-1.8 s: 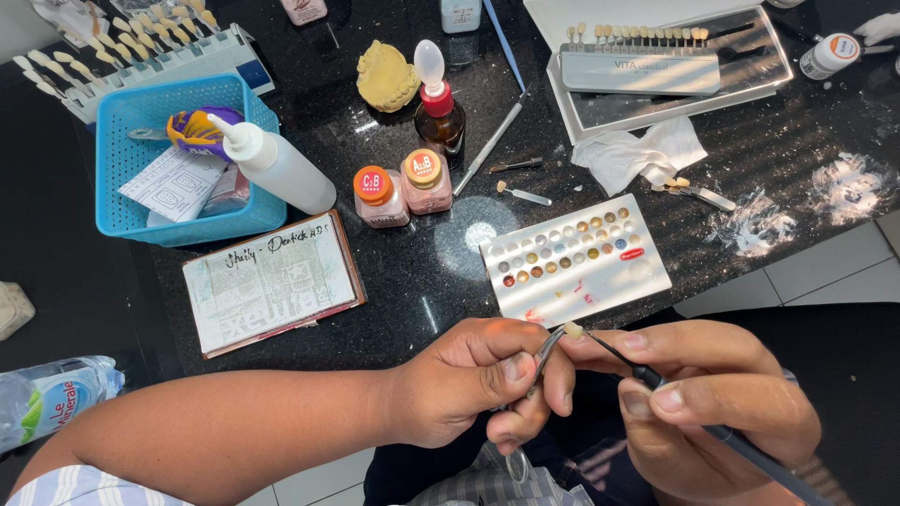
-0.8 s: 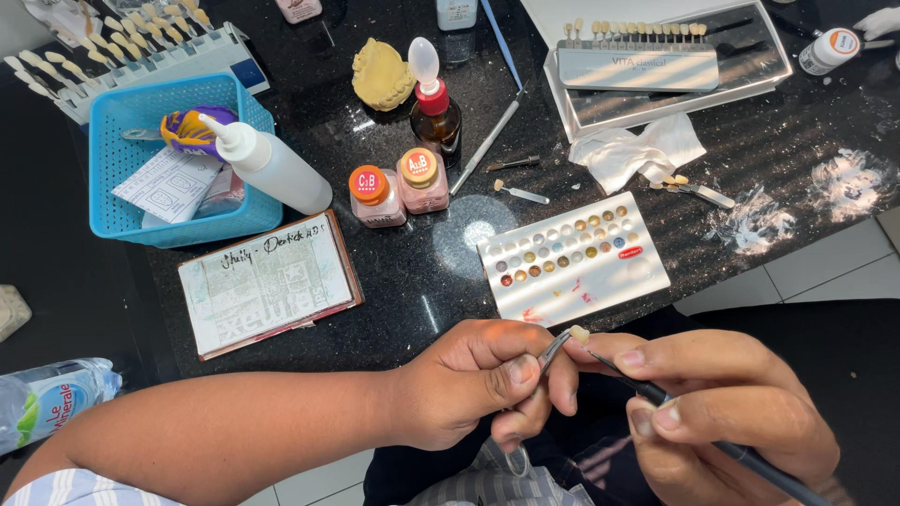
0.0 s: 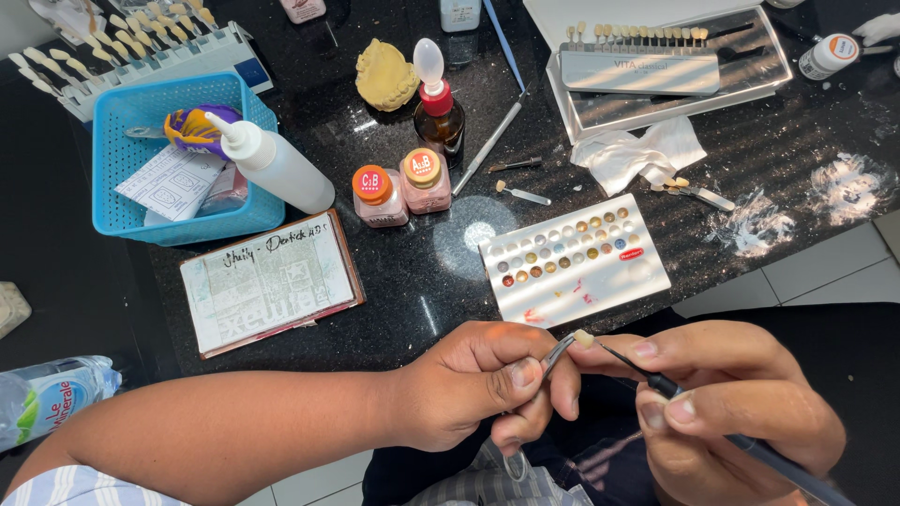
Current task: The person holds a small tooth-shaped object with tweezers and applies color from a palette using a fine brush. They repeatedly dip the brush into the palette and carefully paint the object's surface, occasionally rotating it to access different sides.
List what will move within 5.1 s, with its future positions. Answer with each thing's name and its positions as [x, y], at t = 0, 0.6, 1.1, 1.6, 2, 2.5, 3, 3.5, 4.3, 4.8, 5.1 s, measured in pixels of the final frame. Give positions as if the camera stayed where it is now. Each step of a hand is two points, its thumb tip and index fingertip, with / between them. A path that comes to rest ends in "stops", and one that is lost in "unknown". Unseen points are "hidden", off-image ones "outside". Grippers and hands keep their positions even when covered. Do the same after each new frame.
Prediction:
metal locking tweezers: [540, 375] [537, 373] [487, 322] [487, 319] [475, 334] [487, 319] [493, 320] [487, 326] [481, 298] [501, 347] [507, 370]
small tooth crown: [584, 339] [579, 334] [514, 254] [521, 254] [506, 278] [505, 247] [518, 246] [514, 253] [506, 225] [535, 275] [554, 308]
fine brush with dark blue handle: [734, 437] [734, 435] [668, 353] [664, 356] [747, 254] [624, 225] [598, 236] [622, 223] [664, 202] stops
tooth shade tab with metal stem: [525, 194] [525, 194] [525, 194] [525, 194] [525, 194] [525, 194] [525, 194] [525, 194] [561, 248] [593, 296] [604, 324]
left hand: [531, 356]/[550, 421] [523, 352]/[539, 413] [477, 271]/[490, 334] [483, 279]/[504, 330] [468, 296]/[479, 353] [479, 272]/[491, 322] [491, 274]/[499, 321] [487, 279]/[496, 328] [477, 250]/[495, 300] [501, 298]/[511, 349] [520, 332]/[520, 377]
right hand: [651, 394]/[680, 393] [650, 392]/[679, 386] [577, 315]/[598, 297] [571, 335]/[584, 311] [765, 252]/[752, 247] [646, 268]/[678, 271] [595, 189]/[631, 197] [616, 143]/[640, 130] [502, 192]/[514, 178] [627, 300]/[629, 285] [617, 327]/[623, 320]

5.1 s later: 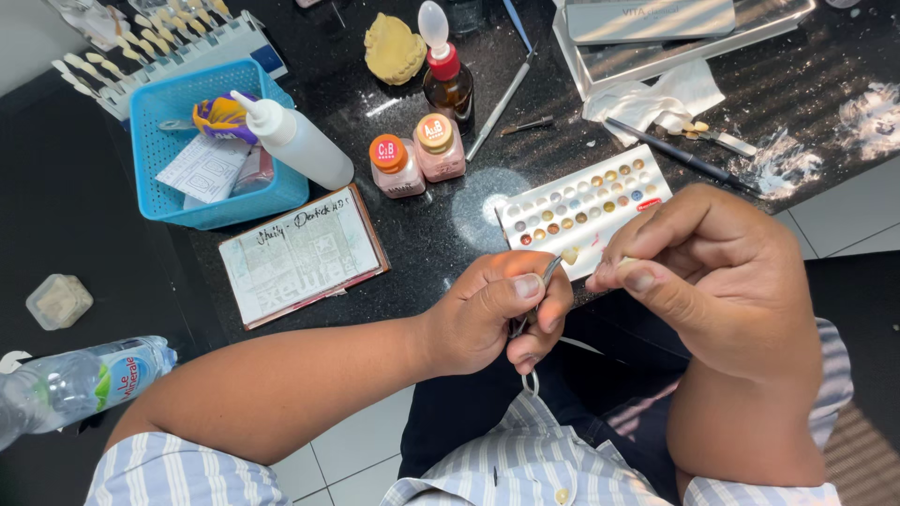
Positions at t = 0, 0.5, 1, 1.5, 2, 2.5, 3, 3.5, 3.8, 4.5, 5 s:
metal locking tweezers: [527, 318] [527, 328] [522, 345] outside outside outside outside outside outside outside outside
small tooth crown: [570, 256] [570, 273] [577, 286] outside outside outside outside outside outside outside outside
tooth shade tab with metal stem: [619, 266] [604, 280] [617, 285] outside outside outside outside outside outside outside outside
left hand: [537, 279]/[541, 325] [535, 290]/[533, 342] [540, 302]/[540, 353] outside outside outside outside outside outside outside outside
right hand: [631, 268]/[637, 261] [625, 264]/[654, 238] [656, 288]/[661, 273] outside outside outside outside outside outside outside outside

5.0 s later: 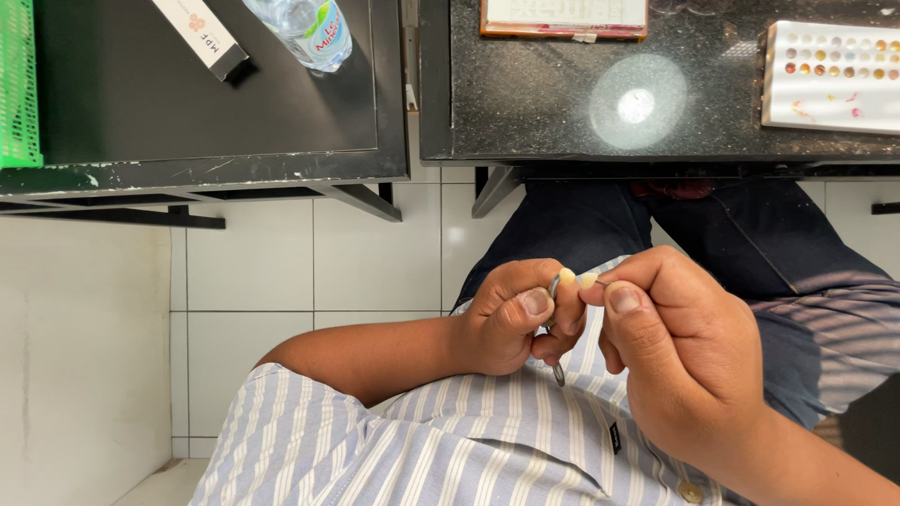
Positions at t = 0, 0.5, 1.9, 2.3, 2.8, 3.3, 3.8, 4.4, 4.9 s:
metal locking tweezers: [550, 325] [536, 322] [448, 224] [449, 222] [454, 243] [686, 306] outside [788, 225] [744, 221]
small tooth crown: [567, 277] [547, 279] [447, 189] [447, 188] [455, 210] [769, 253] outside [827, 189] [770, 189]
tooth shade tab with metal stem: [596, 282] [573, 280] [457, 190] [456, 186] [464, 209] [833, 288] outside [839, 196] [765, 198]
left hand: [545, 292]/[557, 330] [523, 294]/[540, 328] [441, 181]/[460, 205] [443, 181]/[461, 204] [445, 215]/[462, 241] [704, 267]/[693, 302] outside [830, 183]/[821, 213] [772, 183]/[753, 216]
right hand: [623, 291]/[595, 302] [600, 289]/[576, 303] [454, 179]/[448, 194] [450, 175]/[443, 191] [472, 206]/[464, 216] [867, 326]/[807, 317] outside [861, 178]/[836, 186] [783, 203]/[765, 209]

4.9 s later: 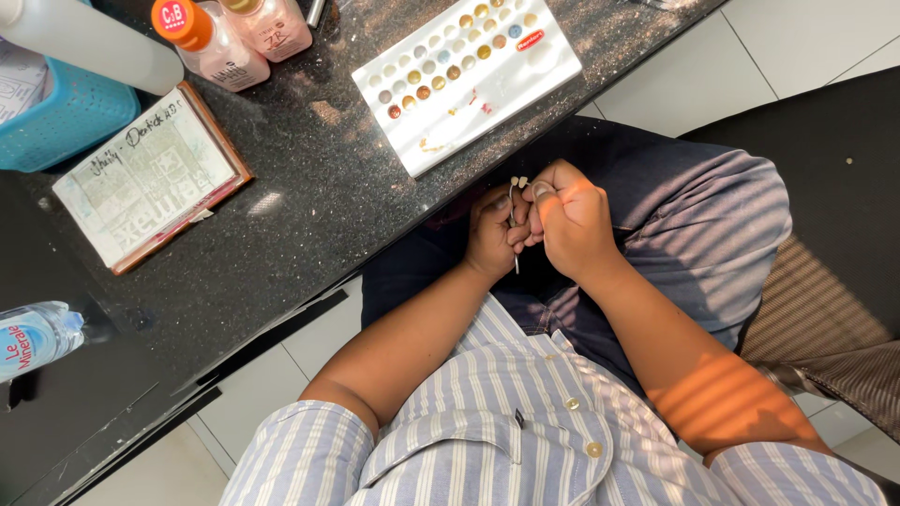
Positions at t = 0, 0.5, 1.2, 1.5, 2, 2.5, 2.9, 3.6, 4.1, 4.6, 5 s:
metal locking tweezers: [513, 226] [527, 285] [410, 235] [463, 240] [431, 212] [419, 187] [424, 181] stops
small tooth crown: [515, 181] [539, 229] [402, 152] [492, 173] [464, 158] [447, 142] [441, 137] [453, 139] stops
tooth shade tab with metal stem: [526, 183] [618, 163] outside stops
left hand: [508, 180]/[523, 212] [523, 237]/[533, 267] [383, 217]/[438, 233] [446, 224]/[492, 253] [408, 190]/[463, 246] [400, 164]/[450, 212] [401, 157]/[449, 202] [406, 157]/[453, 210] stops
right hand: [539, 183]/[529, 198] [627, 152]/[607, 163] outside outside outside outside outside outside outside outside outside

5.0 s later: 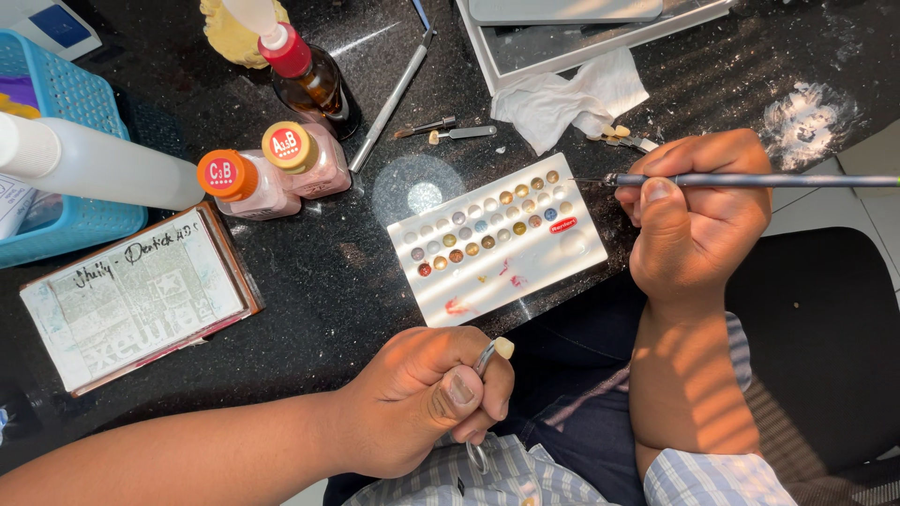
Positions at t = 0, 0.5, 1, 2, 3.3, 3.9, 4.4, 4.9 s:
metal locking tweezers: [475, 395] [473, 398] [472, 398] [479, 389] [433, 368] [438, 385] stops
small tooth crown: [503, 347] [504, 345] [505, 343] [494, 292] [457, 274] [462, 310] [466, 320] [466, 316]
fine brush with dark blue handle: [745, 180] [733, 188] [712, 201] [796, 165] [673, 412] [608, 408] [610, 423] [618, 427]
left hand: [461, 381]/[489, 414] [464, 381]/[491, 414] [463, 379]/[490, 412] [466, 343]/[506, 360] [421, 313]/[472, 340] [421, 338]/[472, 379] [428, 347]/[481, 377] [427, 345]/[475, 384]
right hand: [660, 174]/[669, 175] [646, 184]/[653, 189] [627, 192]/[646, 198] [753, 129]/[755, 111] [570, 352]/[612, 326] [538, 370]/[576, 345] [537, 382]/[562, 363] [539, 389]/[568, 369]

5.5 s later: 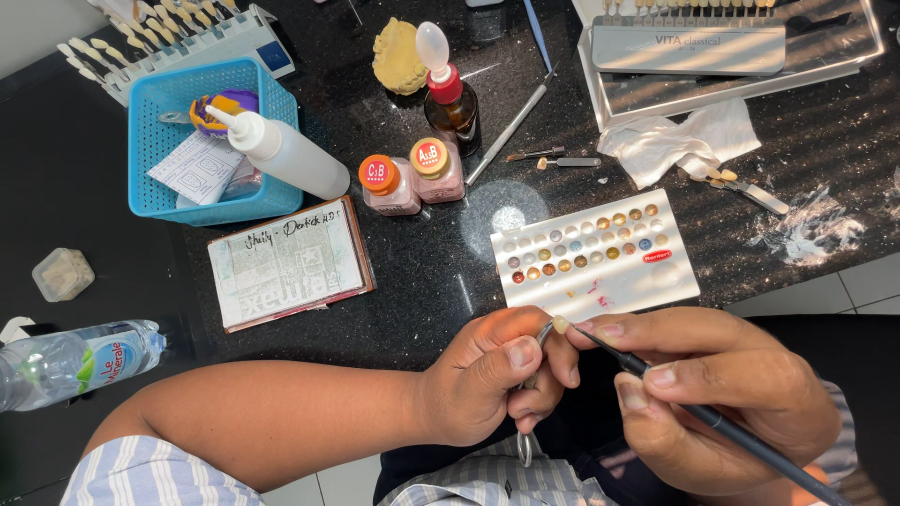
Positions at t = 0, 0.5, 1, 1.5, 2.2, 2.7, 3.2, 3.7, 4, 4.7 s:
small tooth crown: [560, 325] [561, 322] [568, 327] [578, 329] [584, 333] [586, 333] [589, 335] [585, 332] [584, 334] [573, 347]
fine brush with dark blue handle: [710, 417] [714, 423] [726, 421] [735, 419] [737, 428] [738, 426] [738, 435] [744, 425] [746, 425] [740, 438]
left hand: [524, 338]/[569, 369] [526, 335]/[565, 376] [533, 339]/[572, 374] [538, 347]/[577, 378] [547, 352]/[579, 381] [549, 350]/[583, 380] [555, 353]/[586, 380] [549, 349]/[583, 375] [549, 351]/[580, 379] [535, 355]/[562, 409]
right hand: [630, 381]/[667, 359] [631, 389]/[669, 364] [647, 385]/[682, 358] [656, 385]/[685, 363] [659, 386]/[694, 363] [663, 386]/[685, 367] [653, 385]/[680, 366] [663, 388]/[686, 371] [663, 385]/[687, 367] [664, 398]/[694, 381]

